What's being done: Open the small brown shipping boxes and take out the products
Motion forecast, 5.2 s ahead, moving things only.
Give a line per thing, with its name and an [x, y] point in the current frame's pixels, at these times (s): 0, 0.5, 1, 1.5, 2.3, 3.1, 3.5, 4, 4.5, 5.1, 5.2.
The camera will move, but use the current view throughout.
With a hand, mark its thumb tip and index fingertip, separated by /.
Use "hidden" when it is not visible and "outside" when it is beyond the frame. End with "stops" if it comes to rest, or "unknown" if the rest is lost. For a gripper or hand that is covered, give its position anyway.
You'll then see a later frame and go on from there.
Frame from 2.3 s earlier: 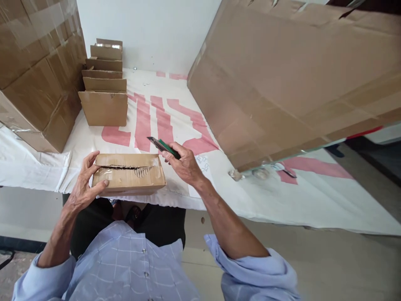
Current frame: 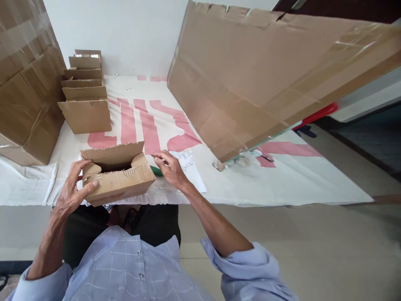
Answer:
small brown cardboard box: [117, 176] [118, 176] [119, 178] [119, 179] [118, 176] [119, 181] [119, 187] [123, 193] stops
left hand: [98, 179]/[93, 164] [98, 171]/[91, 163] [95, 172]/[96, 171] [93, 175]/[97, 171] [93, 160]/[94, 158] [94, 170]/[96, 178] [88, 183]/[97, 189] [90, 194]/[98, 200] [90, 195]/[98, 200] [91, 191]/[98, 197] [91, 190]/[98, 196]
right hand: [152, 160]/[148, 160] [146, 166]/[142, 168] [148, 161]/[147, 159] [144, 158]/[138, 160] [139, 147]/[141, 153] [149, 166]/[141, 164] [147, 178]/[145, 170] [151, 180]/[148, 178] [151, 179]/[145, 184] [149, 177]/[146, 183] [148, 176]/[146, 183]

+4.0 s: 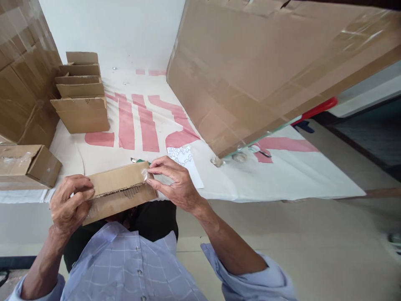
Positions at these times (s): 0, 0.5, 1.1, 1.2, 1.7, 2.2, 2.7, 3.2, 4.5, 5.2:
small brown cardboard box: [119, 191] [119, 191] [118, 189] [119, 189] [115, 182] [114, 174] stops
left hand: [86, 191]/[94, 197] [86, 192]/[94, 198] [87, 188]/[94, 195] [87, 188]/[94, 194] [84, 180]/[92, 186] [107, 163]/[111, 167] [117, 162]/[120, 166] stops
right hand: [148, 177]/[145, 175] [147, 176]/[142, 181] [146, 174]/[143, 180] [145, 173]/[143, 179] [141, 164]/[140, 170] [135, 160]/[135, 164] [137, 160]/[137, 165] [138, 157]/[141, 166] [139, 158]/[140, 167] [139, 160]/[140, 163]

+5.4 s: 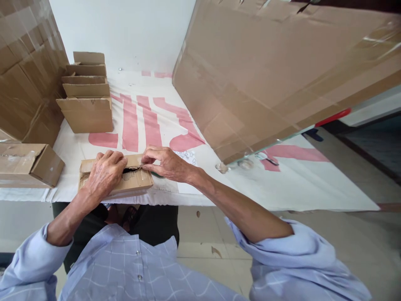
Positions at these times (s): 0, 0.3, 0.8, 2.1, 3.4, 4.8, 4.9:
small brown cardboard box: [116, 176] [116, 176] [116, 175] [114, 183] [114, 188] [115, 170] [117, 175]
left hand: [122, 164]/[124, 168] [122, 164]/[125, 168] [121, 164]/[123, 167] [122, 174]/[128, 171] [122, 181]/[130, 177] [90, 148]/[92, 143] [90, 150]/[89, 145]
right hand: [142, 167]/[144, 167] [142, 165]/[143, 169] [143, 161]/[143, 167] [146, 176]/[150, 174] [151, 180]/[145, 176] [135, 182]/[135, 189] [137, 190]/[136, 201]

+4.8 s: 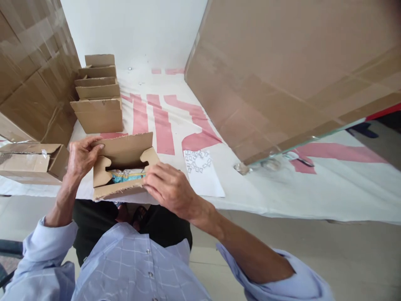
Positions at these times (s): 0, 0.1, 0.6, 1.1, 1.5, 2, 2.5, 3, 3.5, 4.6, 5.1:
small brown cardboard box: [125, 169] [127, 174] [128, 177] [126, 173] [129, 175] [130, 172] [123, 203] stops
light blue snack packet: [128, 176] [128, 176] [128, 176] [128, 176] [123, 180] [132, 149] [123, 193] [104, 238] [111, 156] [100, 128] [46, 76]
left hand: [101, 147]/[102, 142] [101, 149]/[100, 144] [114, 181]/[110, 165] [103, 196]/[100, 154] [110, 199]/[94, 158] [106, 192]/[92, 150] [99, 184]/[95, 157] [62, 228]/[77, 177] [95, 155]/[93, 147] [77, 130]/[73, 124] [20, 101]/outside
right hand: [145, 181]/[145, 188] [147, 189]/[147, 200] [146, 200]/[146, 207] [134, 179]/[135, 176] [135, 170]/[137, 176] [150, 136]/[154, 143] [147, 154]/[150, 151] [174, 202]/[153, 174] [135, 141]/[139, 146] unknown

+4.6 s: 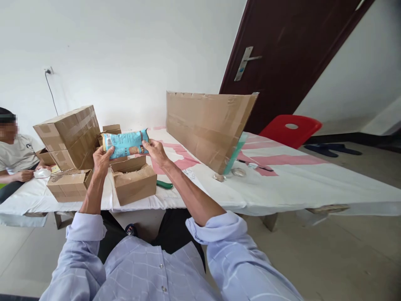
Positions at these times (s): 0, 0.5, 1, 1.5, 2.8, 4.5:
small brown cardboard box: [134, 181] [134, 181] [137, 184] [142, 186] [146, 177] [147, 185]
light blue snack packet: [125, 144] [117, 129] [114, 153] [118, 164] hidden [112, 159]
left hand: [117, 146]/[112, 148] [108, 135]/[102, 132] [111, 154]/[106, 155] [114, 165]/[107, 162] unknown

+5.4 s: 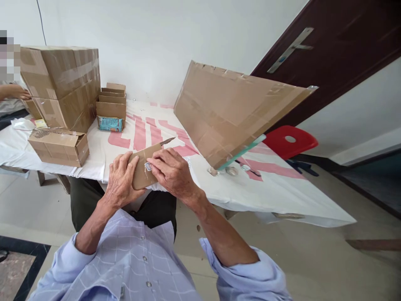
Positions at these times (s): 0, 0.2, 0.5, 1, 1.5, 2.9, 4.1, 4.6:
small brown cardboard box: [148, 166] [147, 166] [146, 167] [147, 167] [146, 169] [146, 166] [140, 151] [139, 151]
small white sticker: [148, 167] [148, 167] [148, 168] [148, 167] [148, 169] [156, 164] [198, 169] [190, 165]
left hand: [147, 187]/[142, 157] [146, 187]/[141, 157] [145, 187]/[141, 158] [143, 187]/[140, 158] [144, 186]/[141, 158] [141, 185]/[138, 156] [134, 172]/[129, 144] [133, 172]/[128, 144]
right hand: [152, 163]/[144, 163] [151, 163]/[144, 164] [150, 163]/[145, 166] [150, 161]/[146, 166] [150, 162]/[147, 168] [158, 161]/[155, 166] [198, 169]/[198, 171] [191, 166]/[190, 167]

